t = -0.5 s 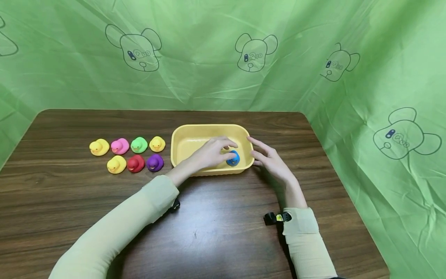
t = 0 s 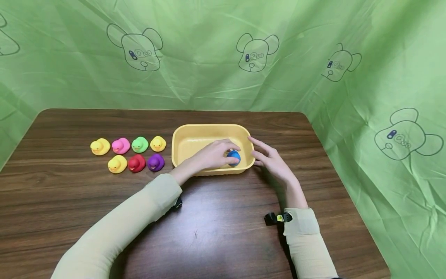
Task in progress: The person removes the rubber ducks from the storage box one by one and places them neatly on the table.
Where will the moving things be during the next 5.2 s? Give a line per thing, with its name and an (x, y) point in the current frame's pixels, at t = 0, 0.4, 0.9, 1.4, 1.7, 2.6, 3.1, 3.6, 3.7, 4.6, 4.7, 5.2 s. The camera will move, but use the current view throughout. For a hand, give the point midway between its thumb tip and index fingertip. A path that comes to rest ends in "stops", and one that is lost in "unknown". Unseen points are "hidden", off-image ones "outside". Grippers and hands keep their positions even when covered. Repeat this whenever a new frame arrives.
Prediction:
blue rubber duck: (233, 157) (233, 158) (233, 158) (233, 159) (232, 158) (223, 155) (213, 151) (199, 151) (195, 150) (150, 151) (144, 152) (112, 155)
left hand: (239, 156) (238, 159) (237, 158) (237, 159) (236, 158) (227, 156) (215, 153) (201, 153) (198, 153) (150, 151) (143, 151) (110, 154)

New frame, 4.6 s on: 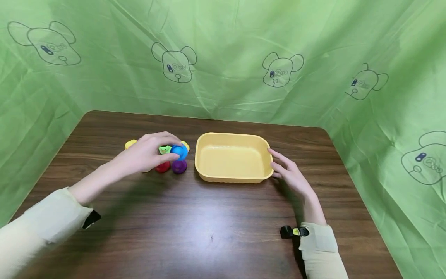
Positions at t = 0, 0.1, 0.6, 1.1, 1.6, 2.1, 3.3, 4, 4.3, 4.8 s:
blue rubber duck: (179, 153) (174, 153) (147, 154) (132, 156) (129, 158) stops
left hand: (179, 153) (173, 153) (145, 153) (128, 156) (125, 157) (123, 161) (124, 160) (126, 155) (134, 154) (152, 156)

